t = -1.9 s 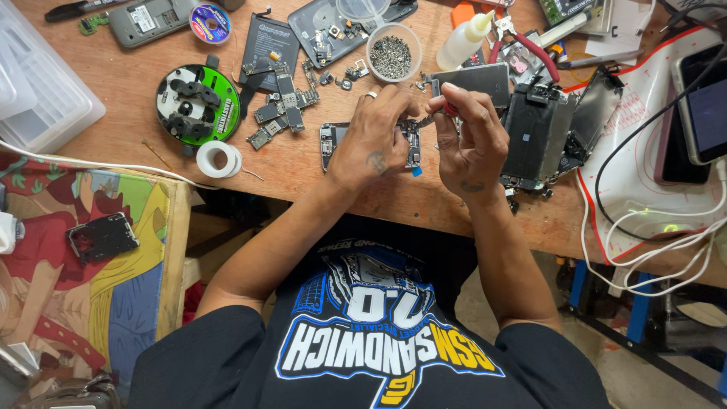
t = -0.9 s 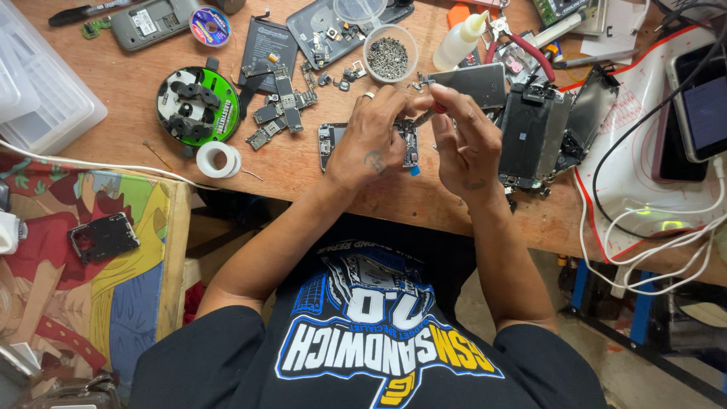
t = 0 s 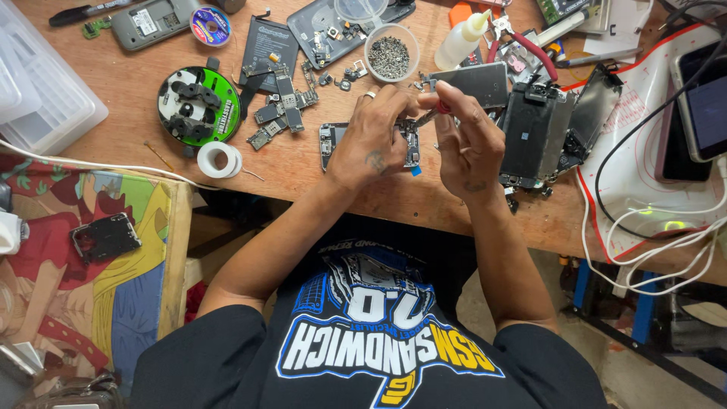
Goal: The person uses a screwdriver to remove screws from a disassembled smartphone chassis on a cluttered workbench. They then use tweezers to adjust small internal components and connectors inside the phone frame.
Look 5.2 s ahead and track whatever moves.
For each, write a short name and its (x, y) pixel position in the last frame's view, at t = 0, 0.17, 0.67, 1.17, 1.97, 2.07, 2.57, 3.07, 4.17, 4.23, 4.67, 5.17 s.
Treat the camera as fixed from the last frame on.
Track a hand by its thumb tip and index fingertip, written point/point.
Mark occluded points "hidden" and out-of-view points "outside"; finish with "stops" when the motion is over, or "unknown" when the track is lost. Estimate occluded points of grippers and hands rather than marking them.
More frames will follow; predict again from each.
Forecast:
red-capped precision screwdriver: (429, 114) (431, 117) (433, 114) (446, 112) (460, 109) stops
left hand: (391, 133)/(411, 113) (392, 133)/(411, 113) (391, 132)/(409, 115) (410, 137)/(409, 118) (415, 130)/(411, 117) (415, 128)/(411, 118) (415, 125)/(408, 122) (412, 114)/(406, 114) (386, 53)/(393, 53) (387, 53)/(395, 52) (396, 58)/(395, 48) (397, 60)/(395, 50)
right hand: (432, 115)/(437, 88) (427, 117)/(439, 94) (436, 112)/(448, 88) (454, 110)/(471, 85) (466, 107)/(485, 85) (467, 104)/(486, 82) (466, 105)/(486, 81) (464, 105)/(483, 81) (470, 101)/(484, 77) (470, 102)/(485, 78) (466, 104)/(480, 80) (465, 105)/(477, 81)

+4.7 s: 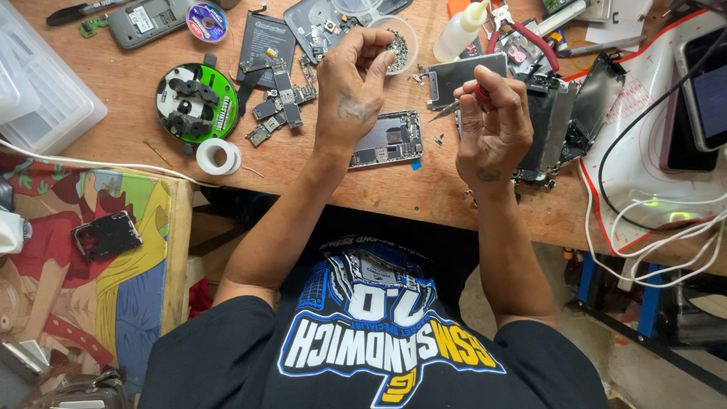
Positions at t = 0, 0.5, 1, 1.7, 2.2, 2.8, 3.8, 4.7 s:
red-capped precision screwdriver: (460, 103) (460, 104) (472, 99) (501, 92) (499, 95) (493, 95) (465, 102) (447, 108)
open silver iPhone chassis: (371, 142) (371, 142) (371, 142) (375, 139) (376, 173) (378, 174) (376, 117) (367, 91)
left hand: (393, 51)/(392, 40) (394, 52)/(392, 42) (420, 92)/(425, 85) (403, 174)/(401, 121) (403, 195)/(397, 140) (391, 195)/(390, 163) (383, 96)/(374, 106) (333, 68)/(357, 91)
right hand: (465, 96)/(479, 72) (464, 97)/(476, 72) (485, 92)/(500, 66) (517, 84)/(544, 55) (513, 83)/(537, 55) (505, 84)/(531, 56) (471, 92)/(486, 65) (427, 103)/(430, 92)

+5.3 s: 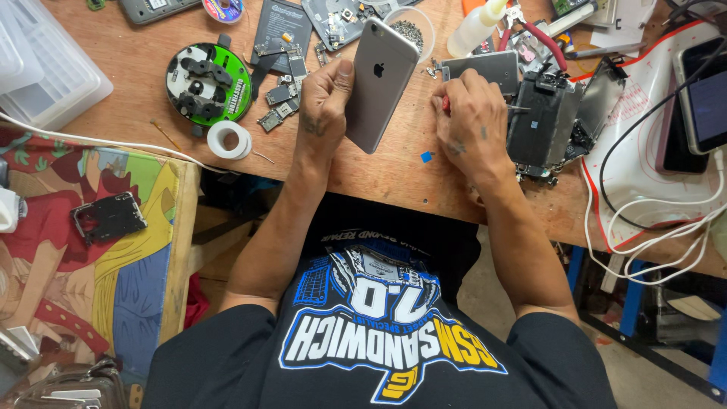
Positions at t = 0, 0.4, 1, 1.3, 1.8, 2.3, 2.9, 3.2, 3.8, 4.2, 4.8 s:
red-capped precision screwdriver: (448, 105) (438, 109) (435, 99) (433, 93) (432, 55) (458, 58) (469, 99) (498, 85) (496, 84) (483, 87) (484, 88)
open silver iPhone chassis: (378, 85) (378, 83) (380, 85) (378, 83) (375, 82) (381, 83) (400, 121) (407, 118) (396, 123) stops
left hand: (347, 61)/(369, 84) (347, 59)/(369, 84) (350, 60)/(370, 87) (349, 57)/(372, 84) (344, 59)/(375, 69) (350, 57)/(370, 85) (374, 109)/(404, 115) (417, 149)/(397, 103) (409, 155)/(398, 92) (408, 162)/(397, 96) (425, 158)/(403, 96)
right hand: (435, 100)/(440, 99) (423, 108)/(432, 107) (416, 104)/(423, 103) (422, 88)/(431, 87) (416, 50)/(425, 48) (437, 45)/(437, 41) (437, 99)/(434, 92) (493, 64)/(495, 37) (495, 77)/(487, 73) (467, 88)/(511, 46) (471, 87)/(511, 53)

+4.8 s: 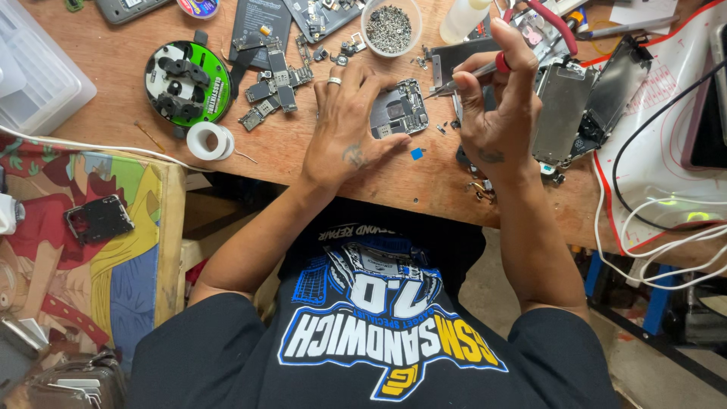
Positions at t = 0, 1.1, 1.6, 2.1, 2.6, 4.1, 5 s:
red-capped precision screwdriver: (471, 75) (444, 76) (440, 74) (437, 68) (432, 73) (445, 67) (441, 70)
right hand: (457, 74)/(499, 36) (430, 72)/(456, 31) (423, 70)/(447, 27) (427, 80)/(437, 31) (428, 70)/(435, 35) (443, 67)/(462, 29) (439, 70)/(454, 35)

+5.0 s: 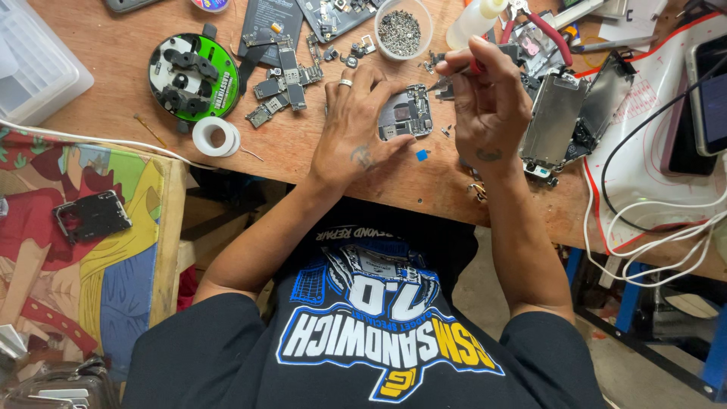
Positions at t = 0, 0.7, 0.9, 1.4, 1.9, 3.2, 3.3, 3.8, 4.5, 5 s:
red-capped precision screwdriver: (457, 74) (451, 77) (447, 78) (448, 83) (451, 78) (460, 76) (459, 80) (473, 75) (485, 70) (486, 68)
left hand: (412, 148)/(402, 87) (413, 147)/(403, 85) (413, 148)/(402, 85) (412, 148)/(402, 86) (411, 150)/(401, 86) (409, 155)/(403, 91) (409, 154)/(400, 95) (407, 150)/(393, 105) (389, 104)/(371, 115) (377, 84)/(356, 107)
right hand: (453, 74)/(473, 41) (448, 74)/(463, 45) (435, 81)/(453, 56) (444, 77)/(455, 50) (447, 80)/(468, 46) (449, 84)/(479, 42) (438, 88)/(473, 48) (465, 77)/(507, 39) (485, 70)/(534, 38) (485, 69)/(533, 34)

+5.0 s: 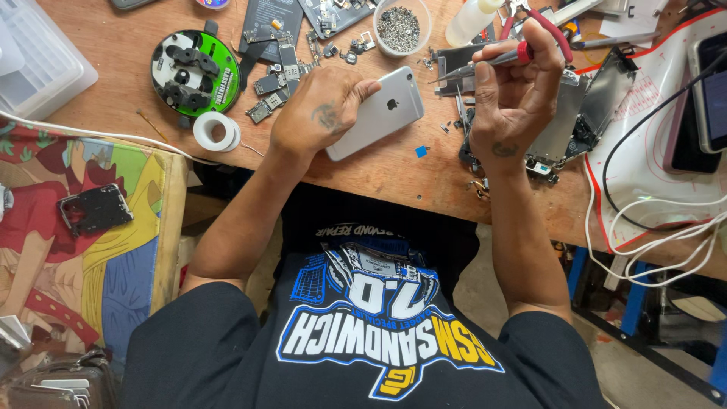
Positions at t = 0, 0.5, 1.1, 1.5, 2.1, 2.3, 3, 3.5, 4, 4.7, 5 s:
red-capped precision screwdriver: (483, 64) (464, 105) (428, 114) (425, 108) (423, 51) (427, 48) (492, 53) (493, 66) (479, 75) (465, 93) (465, 91)
open silver iPhone chassis: (373, 115) (360, 70) (358, 65) (354, 65) (348, 63) (349, 63) (380, 96) (390, 120) (391, 116) (379, 109) (379, 110)
left hand: (375, 80)/(355, 103) (328, 43)/(340, 76) (318, 47)/(329, 84) (313, 45)/(330, 78) (306, 49)/(323, 85) (308, 48)/(321, 85) (379, 103)/(371, 108) (405, 150)/(403, 135) (414, 143)/(403, 106) stops
right hand: (482, 65)/(529, 30) (443, 87)/(449, 65) (417, 103)/(421, 105) (414, 99)/(418, 98) (418, 44)/(422, 37) (422, 39)/(421, 36) (458, 41)/(454, 32) (492, 44)/(470, 53) (457, 75)/(495, 45) (445, 89)/(477, 52) (443, 88)/(475, 53)

